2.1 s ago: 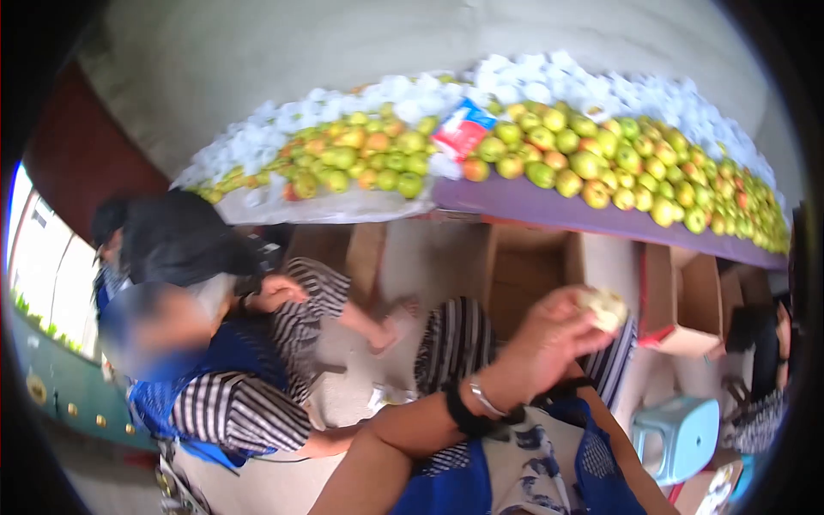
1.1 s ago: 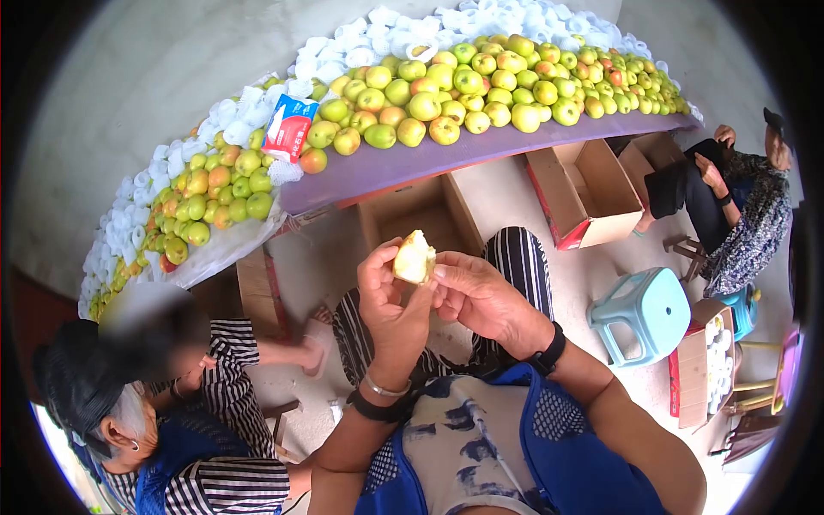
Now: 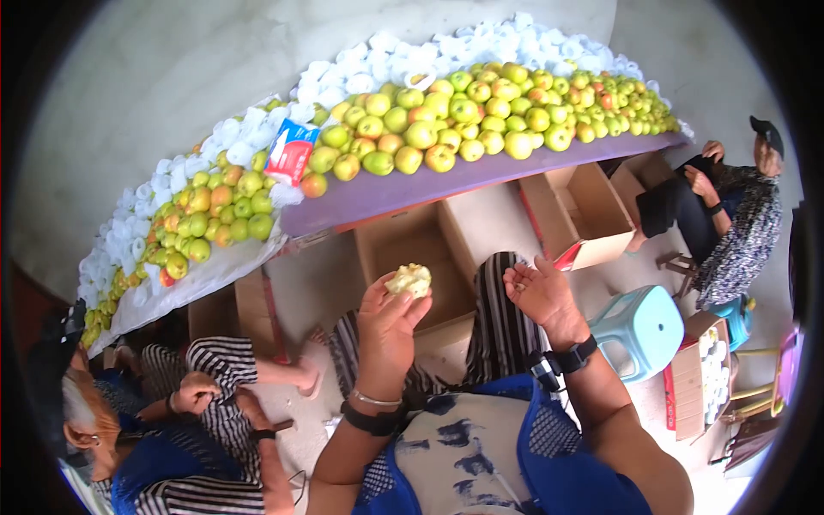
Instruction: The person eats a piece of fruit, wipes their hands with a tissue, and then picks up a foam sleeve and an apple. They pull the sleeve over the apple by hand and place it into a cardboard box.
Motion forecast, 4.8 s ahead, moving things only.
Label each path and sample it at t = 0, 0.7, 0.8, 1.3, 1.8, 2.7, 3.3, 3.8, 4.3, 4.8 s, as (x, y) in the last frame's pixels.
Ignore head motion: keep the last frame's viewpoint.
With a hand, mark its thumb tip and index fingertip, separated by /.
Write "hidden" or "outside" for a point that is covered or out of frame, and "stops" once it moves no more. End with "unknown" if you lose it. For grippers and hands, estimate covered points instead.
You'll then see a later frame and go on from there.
partly eaten apple: (409, 281) (414, 277) (410, 278) (429, 287) (435, 293) (435, 302) (442, 291) (456, 286) (454, 293) hidden
small scrap of apple peel: hidden hidden hidden hidden hidden hidden hidden hidden (520, 259) (493, 276)
left hand: (406, 294)/(401, 273) (408, 304)/(399, 265) (406, 303)/(395, 266) (419, 309)/(412, 265) (427, 307)/(422, 261) (436, 316)/(417, 277) (445, 302)/(430, 271) (460, 297)/(447, 263) (454, 314)/(441, 257) outside/(495, 501)
right hand: (538, 253)/(522, 263) (481, 265)/(468, 256) (470, 264)/(461, 255) (465, 291)/(464, 269) (462, 314)/(465, 290) (470, 307)/(467, 298) (473, 289)/(474, 284) (487, 282)/(487, 279) (522, 262)/(519, 261) (497, 279)/(494, 280)

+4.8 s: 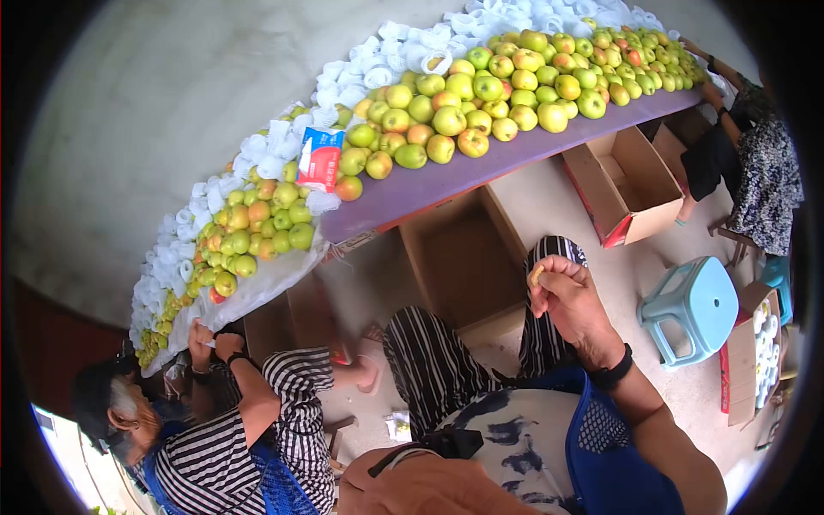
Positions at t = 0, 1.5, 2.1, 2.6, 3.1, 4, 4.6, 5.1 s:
partly eaten apple: hidden (419, 311) (419, 307) (418, 313) (435, 493) (421, 314) hidden hidden
small scrap of apple peel: (536, 274) hidden hidden hidden (582, 318) (584, 308) hidden hidden
left hand: outside (412, 341)/(396, 270) (406, 334)/(406, 265) (384, 327)/(417, 277) outside/(458, 492) (382, 337)/(420, 263) unknown
right hand: (540, 277)/(536, 279) (497, 507)/(484, 513) outside (455, 493)/outside (582, 293)/(582, 310) (584, 293)/(583, 295) unknown

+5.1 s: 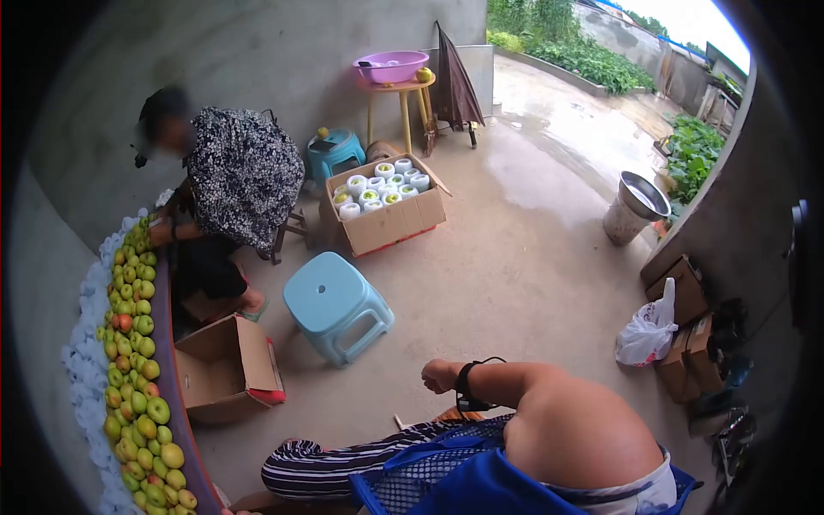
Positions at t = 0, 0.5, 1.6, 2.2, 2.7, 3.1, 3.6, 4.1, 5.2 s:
left hand: outside/(224, 507) outside/(226, 503) outside outside outside outside outside outside outside
right hand: (417, 380)/(421, 380) (519, 176)/(525, 183) outside outside outside outside outside outside outside

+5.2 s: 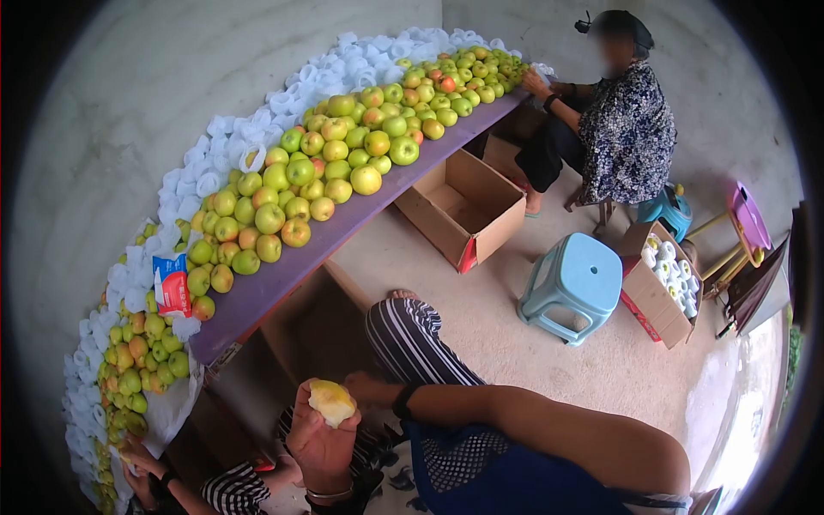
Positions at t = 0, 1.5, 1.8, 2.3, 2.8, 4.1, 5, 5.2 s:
partly eaten apple: (332, 402) (344, 394) (359, 375) (347, 356) (285, 364) hidden hidden outside
left hand: (313, 415)/(314, 380) (329, 407)/(336, 375) (341, 391)/(355, 363) (334, 365)/(345, 338) (284, 389)/(262, 353) unknown
right hand: (332, 388)/(342, 393) (325, 402)/(326, 398) (320, 392)/(322, 395) (337, 391)/(336, 390) (336, 385)/(342, 391) (355, 368)/(360, 376) (358, 370)/(363, 374) (359, 367)/(365, 371)

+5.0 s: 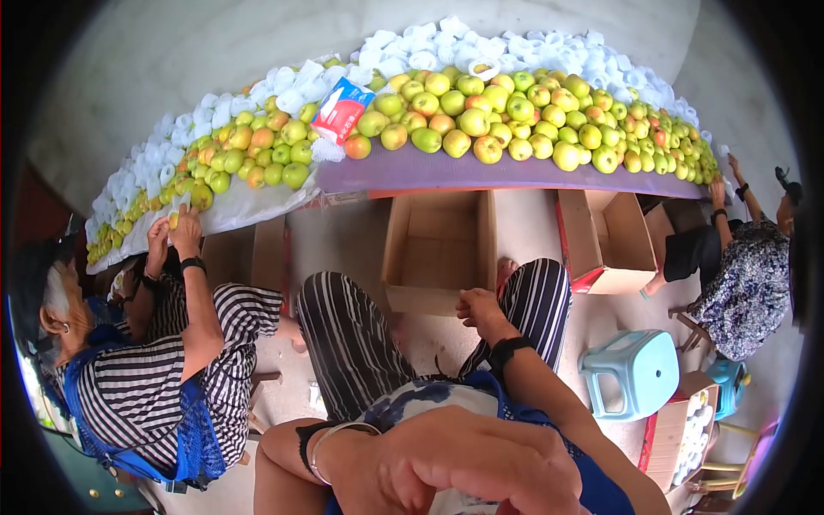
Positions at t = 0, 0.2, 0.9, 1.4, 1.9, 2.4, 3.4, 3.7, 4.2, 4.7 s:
partly eaten apple: hidden (531, 484) (348, 158) (387, 135) (393, 164) (403, 154) (407, 160) stops
white foam net sleeve: (483, 68) (483, 68) (483, 68) (483, 68) (480, 62) (428, 114) (408, 143) (412, 141) (434, 146) (441, 140)
left hand: outside/(568, 511) outside/(571, 436) (329, 164)/(348, 150) (376, 139)/(389, 133) (382, 152)/(400, 154) (404, 146)/(410, 139) (409, 149)/(406, 146) stops
right hand: (461, 292)/(461, 298) (464, 289)/(465, 297) (544, 246)/(540, 249) (596, 20)/(597, 24) (483, 62)/(483, 59) (425, 122)/(432, 109) (416, 147)/(418, 137) (422, 145)/(423, 136) (450, 131)/(447, 127) (461, 119)/(458, 115)

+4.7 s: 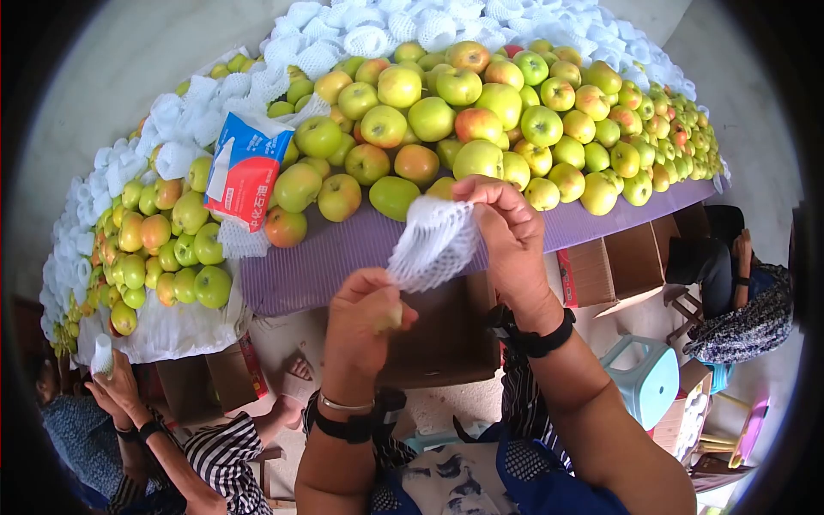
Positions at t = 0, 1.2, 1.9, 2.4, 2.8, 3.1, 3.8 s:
partly eaten apple: (390, 318) (380, 334) (386, 349) (411, 354) (375, 353) (348, 348) (339, 343)
white foam net sleeve: (434, 242) (392, 241) (437, 243) (464, 249) (449, 256) (424, 225) (432, 225)
left hand: (387, 286)/(385, 276) (373, 322)/(393, 265) (383, 350)/(414, 281) (428, 361)/(440, 295) (356, 346)/(410, 289) (298, 325)/(384, 272) (288, 305)/(380, 272)
right hand: (476, 208)/(472, 204) (426, 256)/(428, 233) (481, 206)/(474, 194) (473, 209)/(464, 216) (454, 298)/(451, 206) (443, 259)/(448, 198) (477, 250)/(477, 170)

